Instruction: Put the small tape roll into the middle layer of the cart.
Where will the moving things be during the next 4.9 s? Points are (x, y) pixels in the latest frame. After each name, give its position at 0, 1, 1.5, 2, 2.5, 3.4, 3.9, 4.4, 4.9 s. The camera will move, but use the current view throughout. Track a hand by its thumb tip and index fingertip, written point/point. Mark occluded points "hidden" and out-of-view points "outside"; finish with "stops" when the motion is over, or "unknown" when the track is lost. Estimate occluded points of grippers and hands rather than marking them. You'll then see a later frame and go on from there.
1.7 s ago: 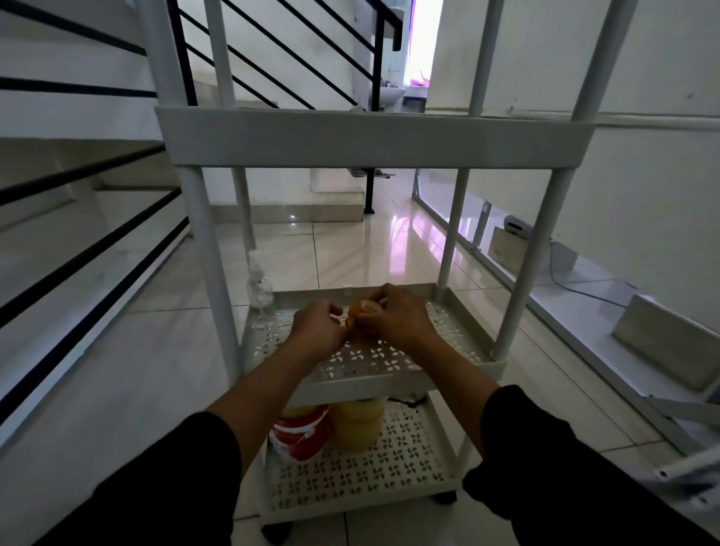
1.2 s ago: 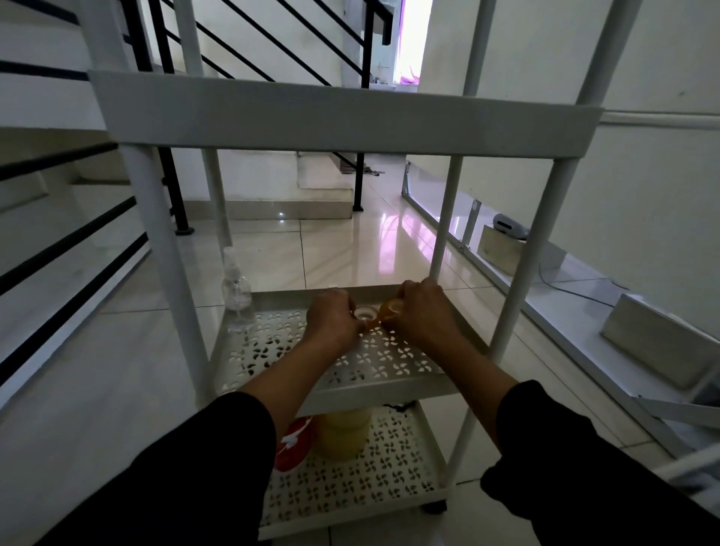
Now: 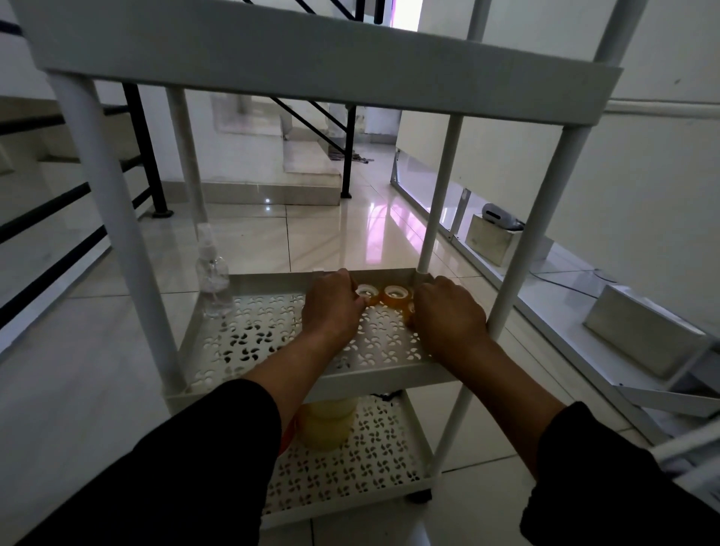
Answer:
small orange tape roll: (367, 295) (374, 292) (379, 292) (388, 305) (399, 320) stops
small orange tape roll: (411, 311) (396, 284) (398, 283) (413, 295) (431, 310) stops
left hand: (366, 295)/(355, 284) (368, 298)/(366, 281) (373, 299)/(371, 280) (386, 297)/(381, 289) outside outside outside outside outside
right hand: (403, 312)/(414, 290) (396, 285)/(403, 280) (401, 291)/(405, 282) (408, 295)/(412, 288) outside outside outside outside outside

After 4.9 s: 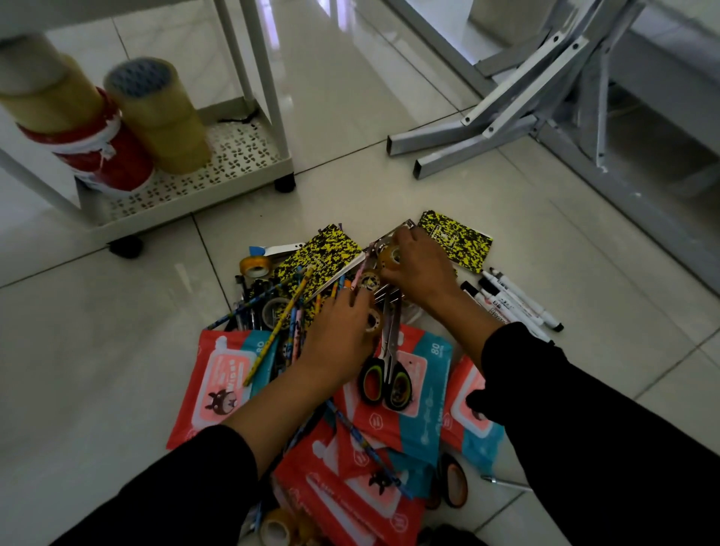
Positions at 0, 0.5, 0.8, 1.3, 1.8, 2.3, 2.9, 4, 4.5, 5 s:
small orange tape roll: (369, 319) (366, 324) (347, 302) (329, 302) (327, 300) (324, 298) (274, 236) outside outside outside
small orange tape roll: (364, 329) (368, 333) (354, 316) hidden hidden hidden (287, 245) hidden hidden hidden
small orange tape roll: (391, 258) (389, 256) (388, 256) (381, 259) (382, 251) (378, 254) (336, 234) outside outside outside
small orange tape roll: hidden hidden hidden hidden (376, 243) (354, 240) (321, 237) outside outside outside
left hand: (371, 333)/(369, 294) (368, 337)/(366, 306) (344, 314)/(343, 292) (338, 319)/(329, 281) (329, 317)/(326, 280) (332, 316)/(323, 280) (295, 256)/(277, 219) outside outside outside
right hand: (382, 271)/(397, 244) (381, 268)/(392, 241) (378, 268)/(391, 241) (380, 268)/(385, 244) (380, 268)/(376, 230) (377, 267)/(377, 235) (315, 252)/(315, 209) outside outside outside

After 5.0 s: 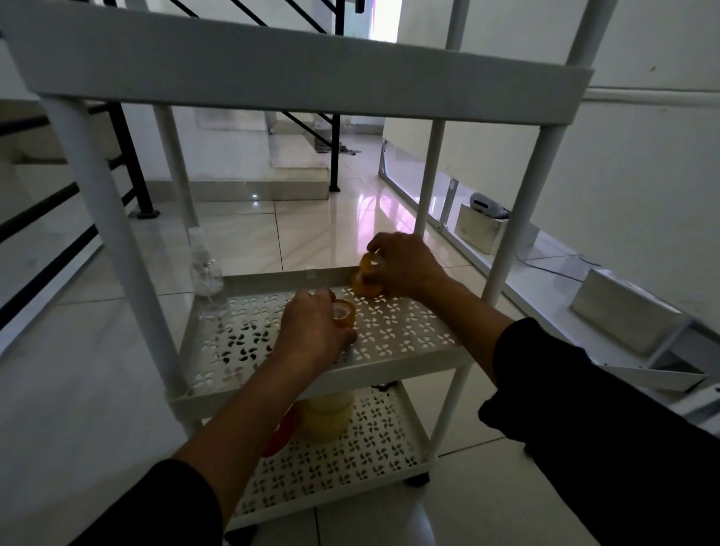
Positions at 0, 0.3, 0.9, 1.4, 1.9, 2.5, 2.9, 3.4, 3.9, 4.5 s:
small orange tape roll: (342, 312) (343, 309) (357, 305) (375, 301) (402, 273) (402, 278) (403, 278) (401, 281) (399, 283) hidden
small orange tape roll: hidden (345, 319) (359, 313) (374, 311) hidden hidden hidden hidden hidden hidden
small orange tape roll: (370, 266) (397, 282) hidden hidden (387, 303) stops
small orange tape roll: (366, 281) (367, 281) (367, 281) (367, 281) (368, 281) (368, 280) (370, 279) (338, 288) (345, 290) (344, 290)
left hand: (354, 327)/(333, 287) (355, 326)/(334, 288) (368, 320)/(345, 288) (369, 321)/(349, 260) (379, 301)/(349, 256) (370, 291)/(350, 267) (370, 285)/(355, 268) (338, 287)/(326, 276) (348, 295)/(332, 276) (342, 299)/(331, 276)
right hand: (361, 273)/(373, 246) (391, 296)/(404, 266) (401, 294)/(406, 269) (366, 306)/(373, 284) (396, 274)/(411, 248) (394, 281)/(405, 260) (397, 279)/(406, 261) (395, 282)/(403, 268) (394, 286)/(399, 272) (366, 279)/(370, 274)

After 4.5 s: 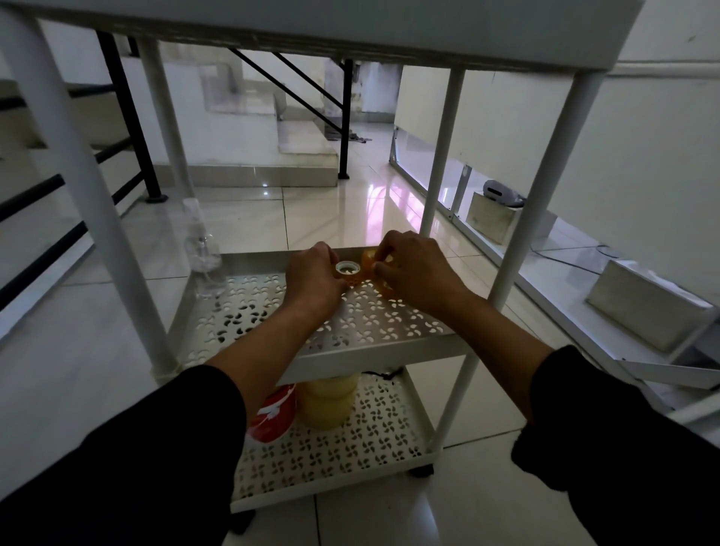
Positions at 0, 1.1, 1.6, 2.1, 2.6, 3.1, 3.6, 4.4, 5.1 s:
left hand: (346, 281)/(335, 257) (385, 279)/(373, 254) (392, 289)/(381, 272) (392, 290)/(380, 272) (394, 288)/(381, 270) (402, 308)/(391, 285) (418, 300)/(406, 281) outside outside
right hand: (372, 260)/(376, 255) (404, 275)/(413, 249) (407, 285)/(412, 257) (409, 288)/(416, 260) (417, 283)/(415, 260) (424, 283)/(417, 267) (432, 307)/(436, 293) outside outside

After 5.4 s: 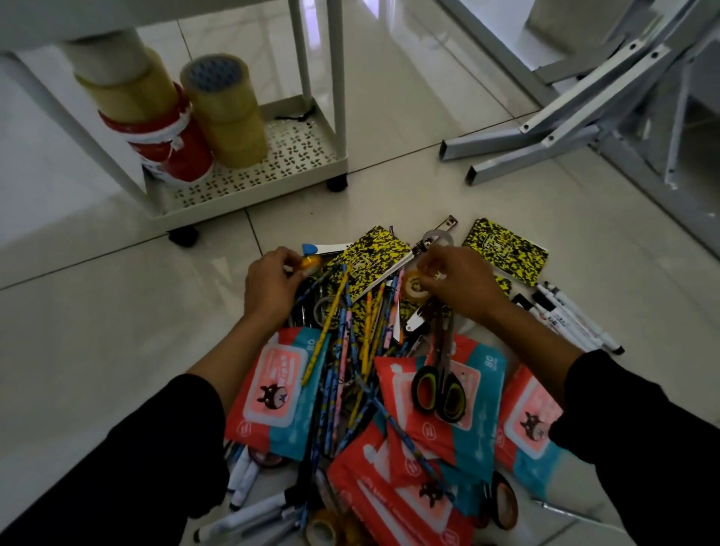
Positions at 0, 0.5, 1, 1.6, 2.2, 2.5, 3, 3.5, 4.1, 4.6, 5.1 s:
small orange tape roll: (308, 265) (318, 250) (336, 243) (258, 97) outside outside outside outside stops
small orange tape roll: (416, 286) (401, 260) (345, 235) (285, 108) outside outside outside outside hidden hidden hidden
left hand: (314, 265)/(301, 260) (314, 250)/(310, 246) (321, 232)/(334, 233) (255, 100)/(287, 115) outside outside outside outside stops
right hand: (417, 282)/(416, 270) (409, 254)/(407, 244) (358, 230)/(358, 219) (263, 140)/(274, 86) outside outside outside outside outside outside outside

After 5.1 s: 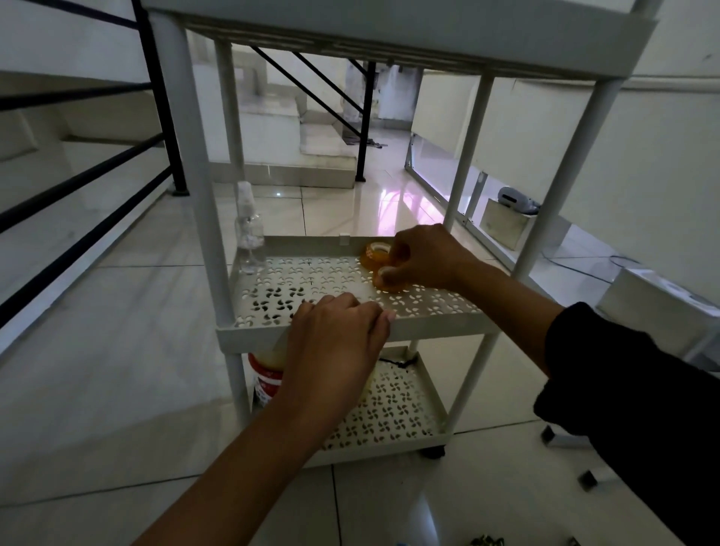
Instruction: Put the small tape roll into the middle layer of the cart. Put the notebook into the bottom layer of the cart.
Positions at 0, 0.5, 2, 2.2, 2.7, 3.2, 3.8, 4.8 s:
left hand: (394, 301)/(385, 312) (393, 302)/(381, 322) outside outside outside outside outside outside
right hand: (377, 276)/(392, 258) (380, 268)/(396, 261) outside outside outside outside outside outside

